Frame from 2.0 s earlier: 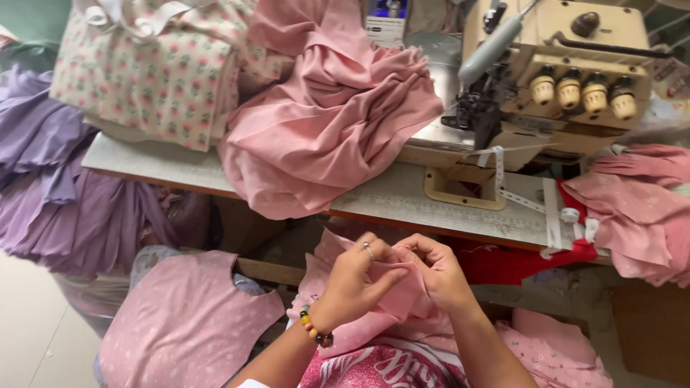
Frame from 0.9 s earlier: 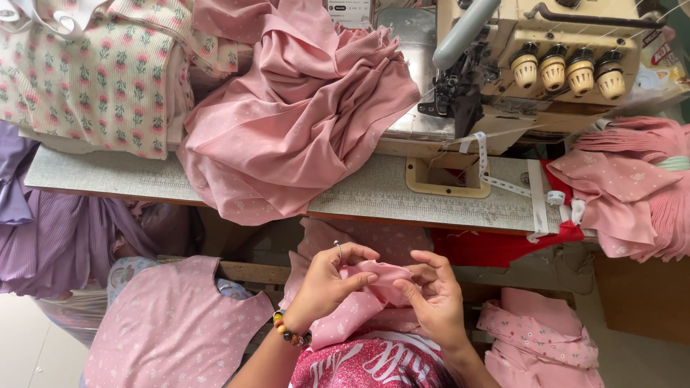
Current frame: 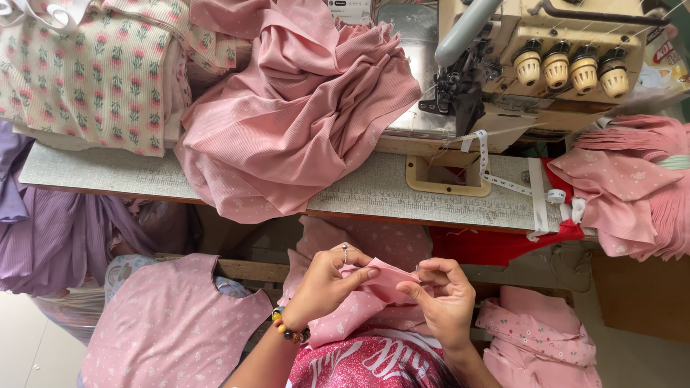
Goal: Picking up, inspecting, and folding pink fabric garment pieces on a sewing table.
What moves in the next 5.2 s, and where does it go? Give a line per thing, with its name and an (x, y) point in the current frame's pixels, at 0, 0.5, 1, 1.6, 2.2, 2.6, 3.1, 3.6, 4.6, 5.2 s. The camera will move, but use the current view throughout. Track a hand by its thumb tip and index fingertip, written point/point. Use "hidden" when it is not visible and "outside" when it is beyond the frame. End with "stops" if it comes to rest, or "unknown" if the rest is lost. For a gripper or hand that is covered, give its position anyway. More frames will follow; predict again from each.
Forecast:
pink printed fabric garment piece: (361, 302) (361, 300) (361, 300) (337, 301) (276, 145) (303, 153) (308, 148) (307, 148) (314, 158) (315, 159)
left hand: (377, 270)/(378, 270) (376, 264)/(381, 264) (376, 266)/(375, 264) (305, 264)/(313, 263) (434, 121)/(434, 111) (445, 135)/(448, 116) (434, 131)/(435, 105) (411, 81)/(407, 57) (404, 249)/(397, 241) (398, 235)/(397, 218)
right hand: (399, 288)/(422, 268) (406, 284)/(422, 269) (405, 286)/(422, 269) (358, 292)/(372, 270) (433, 157)/(442, 159) (439, 167)/(451, 160) (442, 141)/(462, 132) (402, 157)/(429, 146) (403, 246)/(402, 236) (404, 239)/(402, 234)

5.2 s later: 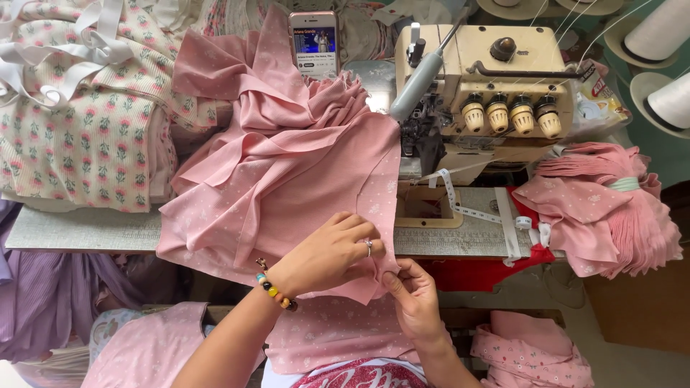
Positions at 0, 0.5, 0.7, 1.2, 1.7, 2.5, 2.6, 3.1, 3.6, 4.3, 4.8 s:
pink printed fabric garment piece: (296, 205) (298, 211) (297, 201) (291, 196) (289, 197) (288, 196) (289, 196) (287, 193) (276, 193) (291, 202) (290, 189)
left hand: (379, 273)/(377, 257) (390, 296)/(377, 286) (384, 258)/(380, 250) (380, 251)/(364, 242) (372, 232)/(369, 230) (373, 229)/(370, 228) (372, 227)/(368, 227) (371, 220)/(368, 222) (376, 192)/(376, 186) (393, 175)/(394, 170) (418, 179)/(415, 153)
right hand: (387, 275)/(385, 270) (382, 265)/(390, 253) (388, 257)/(388, 246) (373, 256)/(387, 237) (368, 253)/(387, 233) (373, 251)/(385, 241) (373, 252)/(387, 243) (372, 254)/(395, 245) (381, 225)/(406, 218) (405, 207)/(419, 201) (414, 194)/(430, 187)

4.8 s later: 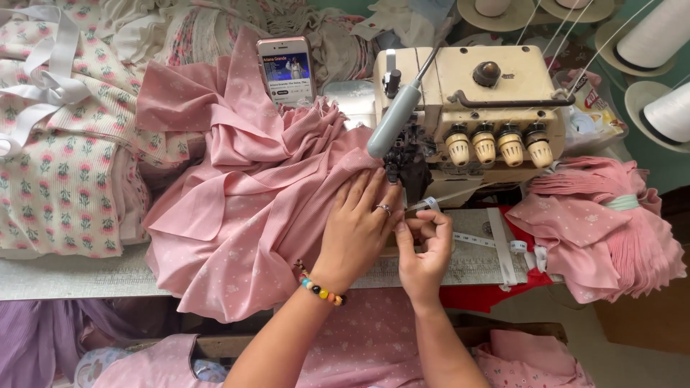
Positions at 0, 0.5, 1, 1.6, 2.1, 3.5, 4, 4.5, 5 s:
pink printed fabric garment piece: (264, 232) (263, 222) (250, 218) (247, 249) stops
pink printed fabric garment piece: (146, 366) (146, 366) (146, 366) (146, 366) (146, 366) outside outside outside (356, 374)
pink printed fabric panel: (367, 345) (367, 345) (367, 345) (367, 345) (367, 345) (337, 341) (308, 332) (303, 335) (363, 346)
left hand: (402, 210)/(398, 182) (390, 193)/(383, 166) (361, 147)/(334, 127) (246, 348)/(247, 337) outside outside (371, 359)/(380, 360) (384, 357)/(374, 356) (361, 342)/(363, 342)
right hand: (400, 223)/(417, 215) (402, 202)/(421, 196) (371, 303)/(376, 304) (405, 278)/(415, 286) (412, 279)/(422, 280) (365, 332)/(361, 334) (376, 331)/(373, 332) (386, 333)/(380, 334) (381, 348)/(393, 325)

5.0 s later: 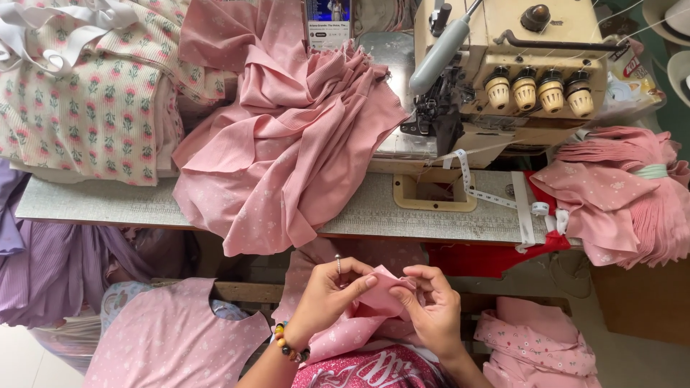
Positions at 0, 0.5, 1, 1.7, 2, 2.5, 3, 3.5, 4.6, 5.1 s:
pink printed fabric garment piece: (367, 313) (364, 312) (364, 313) (276, 260) (275, 175) (297, 178) (296, 174) (295, 167) (325, 173) (315, 177)
pink printed fabric panel: (372, 296) (376, 299) (376, 299) (292, 260) hidden hidden hidden hidden hidden hidden
left hand: (375, 280)/(376, 281) (369, 280)/(365, 281) (364, 277)/(347, 281) (357, 213)/(328, 210) (416, 132)/(417, 123) (428, 154)/(427, 133) (420, 152)/(415, 127) (397, 104)/(382, 81) (358, 15)/(284, 5) (347, 27)/outside
right hand: (392, 292)/(405, 272) (397, 295)/(406, 285) (402, 302)/(422, 287) (379, 227)/(407, 239) (423, 181)/(429, 187) (424, 185)/(434, 183) (428, 164)/(442, 161) (408, 165)/(422, 166) (382, 187)/(402, 177) (381, 188)/(400, 178)

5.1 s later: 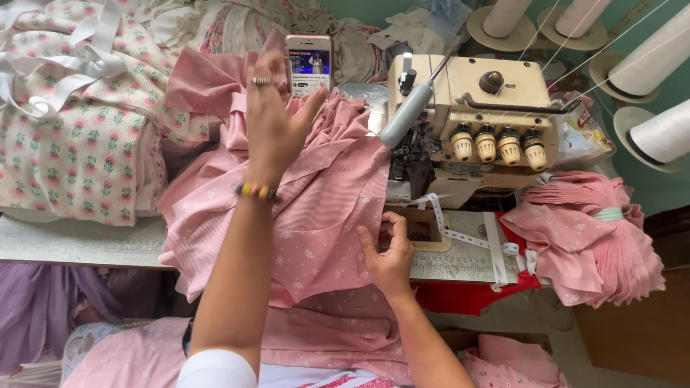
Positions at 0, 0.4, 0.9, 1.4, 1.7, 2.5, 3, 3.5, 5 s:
pink printed fabric garment piece: (296, 221) (284, 222) (288, 228) (283, 219) (281, 217) (275, 210) (273, 211) (275, 210) (268, 214)
left hand: (327, 87)/(287, 60) (287, 258)/(273, 251) (384, 340)/(390, 314) (388, 290)/(376, 274) (372, 271)/(365, 263) (373, 249)/(364, 250) (374, 245)/(367, 243) (376, 246)/(373, 243) (387, 197)/(386, 187)
right hand: (361, 231)/(379, 220) (361, 262)/(371, 247) (388, 313)/(385, 304) (379, 306)/(390, 277) (368, 288)/(393, 276) (364, 277)/(383, 266) (367, 277)/(388, 265) (364, 271)/(384, 263) (394, 232)/(403, 229)

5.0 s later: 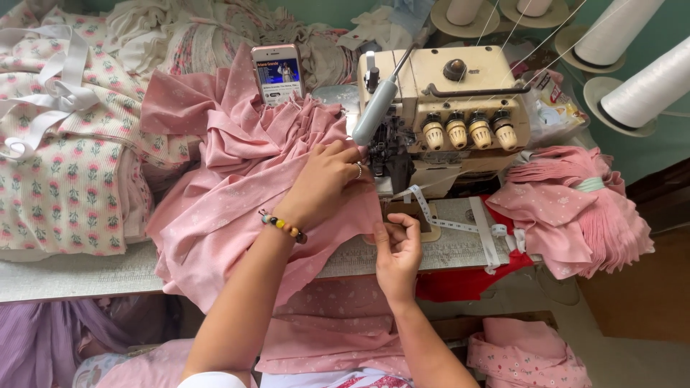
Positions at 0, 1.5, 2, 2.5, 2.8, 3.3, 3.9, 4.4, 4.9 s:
pink printed fabric garment piece: (253, 221) (260, 209) (253, 212) (246, 249) stops
pink printed fabric garment piece: (146, 369) (146, 369) (146, 369) (146, 369) (146, 369) (146, 369) outside outside outside
pink printed fabric panel: (332, 336) (332, 336) (332, 336) (332, 336) (332, 336) (332, 336) (332, 336) (320, 355) (312, 365)
left hand: (369, 191)/(366, 181) (378, 189)/(370, 173) (344, 144)/(328, 133) (339, 328)/(340, 309) outside outside outside outside outside
right hand: (380, 224)/(389, 220) (387, 198)/(404, 191) (368, 269)/(372, 274) (385, 279)/(395, 286) (406, 272)/(414, 274) (408, 274)/(410, 270) (413, 272)/(419, 271) (361, 334)/(359, 303) outside

